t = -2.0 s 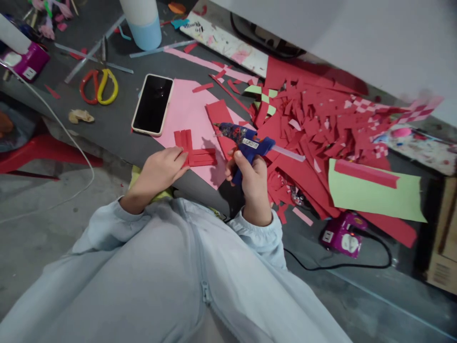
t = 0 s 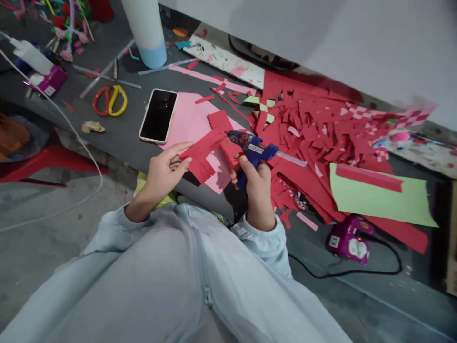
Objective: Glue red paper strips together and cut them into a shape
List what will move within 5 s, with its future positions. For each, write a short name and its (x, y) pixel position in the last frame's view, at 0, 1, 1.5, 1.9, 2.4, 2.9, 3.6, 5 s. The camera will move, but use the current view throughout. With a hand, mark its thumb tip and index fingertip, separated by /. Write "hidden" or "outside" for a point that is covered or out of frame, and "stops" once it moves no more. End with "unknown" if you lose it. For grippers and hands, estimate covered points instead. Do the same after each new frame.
L-shaped woven red paper strips: (199, 155) (191, 149) (188, 168) stops
left hand: (190, 161)/(192, 145) (183, 159)/(181, 150) (165, 170)/(176, 165) (179, 174)/(174, 161) (179, 173)/(180, 165) (179, 177)/(188, 171) (177, 181)/(191, 180) (180, 179)/(182, 166)

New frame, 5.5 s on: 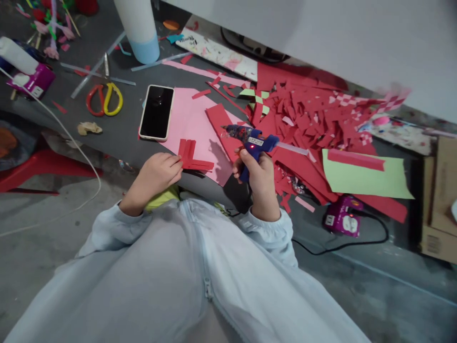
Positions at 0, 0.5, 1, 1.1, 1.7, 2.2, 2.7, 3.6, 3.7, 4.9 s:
blue hot glue gun: (254, 143) (259, 157) (271, 167) (270, 166) (267, 170) (275, 173) (276, 188) (294, 195) (294, 195) (295, 203)
L-shaped woven red paper strips: (191, 160) (190, 155) (187, 144) (187, 144) (186, 150) (199, 153) (220, 160) (241, 169) (240, 169) (214, 170)
left hand: (180, 170)/(183, 166) (181, 162)/(184, 158) (170, 152)/(179, 145) (170, 152)/(179, 145) (180, 149)/(179, 143) (192, 152)/(186, 149) (208, 156)/(202, 151) (227, 164)/(220, 160) (227, 164)/(221, 160) (203, 139)/(204, 161)
right hand: (240, 148)/(236, 156) (242, 162)/(237, 168) (252, 170)/(246, 175) (250, 170)/(244, 175) (250, 173)/(244, 177) (256, 175)/(249, 179) (267, 194)/(274, 188) (285, 200)/(299, 207) (286, 200)/(300, 207) (228, 166)/(228, 168)

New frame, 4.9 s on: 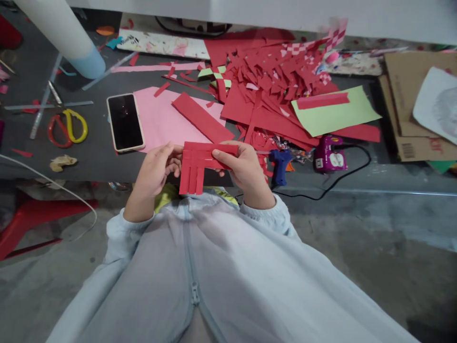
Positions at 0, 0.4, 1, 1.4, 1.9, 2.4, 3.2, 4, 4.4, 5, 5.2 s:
L-shaped woven red paper strips: (199, 160) (198, 157) (197, 156) (197, 156) (197, 157) (197, 157) (195, 162) (195, 166) (192, 168) (196, 150) (195, 143)
left hand: (177, 135)/(187, 155) (183, 150)/(187, 172) (188, 161)/(181, 180) (188, 163)/(182, 181) (192, 166)/(190, 180) (192, 166)/(194, 177) (188, 157)/(186, 169) (183, 155)/(186, 172) (184, 156)/(188, 171) (165, 145)/(171, 162) (170, 144)/(174, 170)
right hand: (211, 152)/(212, 153) (211, 149)/(212, 151) (210, 148)/(211, 149) (209, 147)/(211, 150) (209, 148)/(211, 151) (209, 148)/(210, 152) (210, 150)/(209, 152) (224, 131)/(217, 140) (198, 154)/(195, 158) (205, 137)/(208, 141) (208, 133)/(209, 137)

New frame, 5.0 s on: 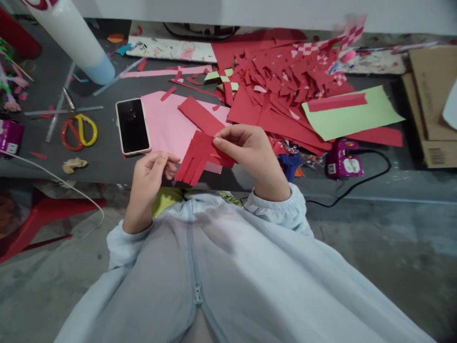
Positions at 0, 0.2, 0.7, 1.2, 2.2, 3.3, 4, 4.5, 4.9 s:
L-shaped woven red paper strips: (201, 154) (201, 148) (193, 147) (194, 140) (192, 141) (194, 124) (194, 128) stops
left hand: (171, 150)/(176, 166) (176, 149)/(179, 174) (190, 149)/(197, 160) (192, 146)/(195, 160) (182, 138)/(187, 152) (170, 137)/(174, 117) (178, 145)/(183, 144) (178, 150)/(183, 150) (177, 150)/(184, 148)
right hand: (210, 142)/(213, 146) (213, 138)/(214, 142) (210, 159)/(203, 162) (229, 146)/(220, 159) (204, 142)/(207, 152) (205, 129)/(208, 140) (204, 134)/(206, 146) (204, 138)/(207, 147) (204, 139)/(207, 147)

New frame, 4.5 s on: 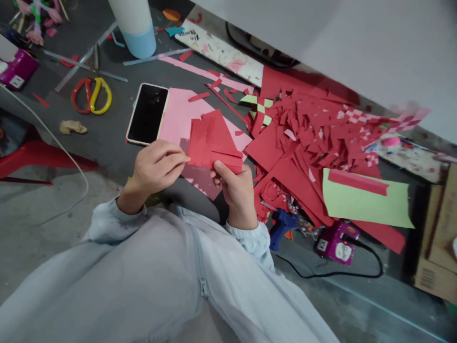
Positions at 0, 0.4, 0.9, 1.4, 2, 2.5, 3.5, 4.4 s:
L-shaped woven red paper strips: (206, 152) (206, 149) (206, 148) (206, 148) (202, 153) (200, 151) (195, 150) (189, 155)
left hand: (182, 160)/(186, 163) (181, 160)/(188, 163) (179, 157)/(184, 158) (180, 156)/(186, 156) (180, 158)/(187, 161) (182, 163)/(189, 167) (182, 152)/(175, 143) (185, 161)/(181, 159)
right hand: (213, 162)/(212, 171) (213, 163)/(212, 171) (214, 164)/(212, 171) (213, 164)/(211, 170) (209, 165)/(209, 172) (210, 163)/(209, 171) (204, 161)/(204, 161) (206, 162)/(200, 159)

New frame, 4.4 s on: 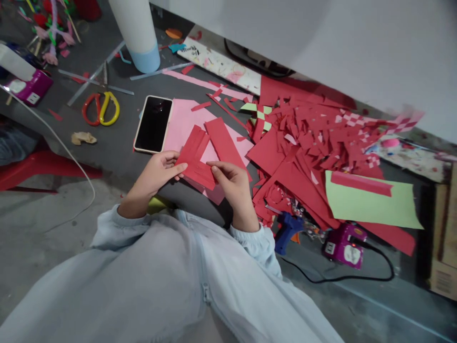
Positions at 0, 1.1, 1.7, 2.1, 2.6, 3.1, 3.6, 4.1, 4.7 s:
L-shaped woven red paper strips: (194, 161) (182, 164) (187, 168) (183, 168) (180, 170) (180, 170) (180, 170) (180, 170) (191, 172)
scissors with red and yellow handles: (102, 99) (102, 99) (102, 99) (102, 99) (102, 99) (102, 100) (175, 140) (238, 170) (232, 190)
left hand: (191, 167)/(186, 165) (178, 169)/(175, 165) (185, 175)/(186, 168) (163, 165)/(165, 154) (101, 118)/(91, 116) (104, 116)/(94, 116) (166, 166)/(159, 169) (181, 175)/(173, 169) (181, 173)/(180, 158)
right hand: (211, 167)/(205, 165) (219, 167)/(211, 164) (194, 176)/(189, 168) (189, 174)/(185, 168) (182, 166)/(178, 162) (182, 164)/(179, 161) (168, 155)/(168, 157) (215, 180)/(220, 173) (217, 202)/(220, 196)

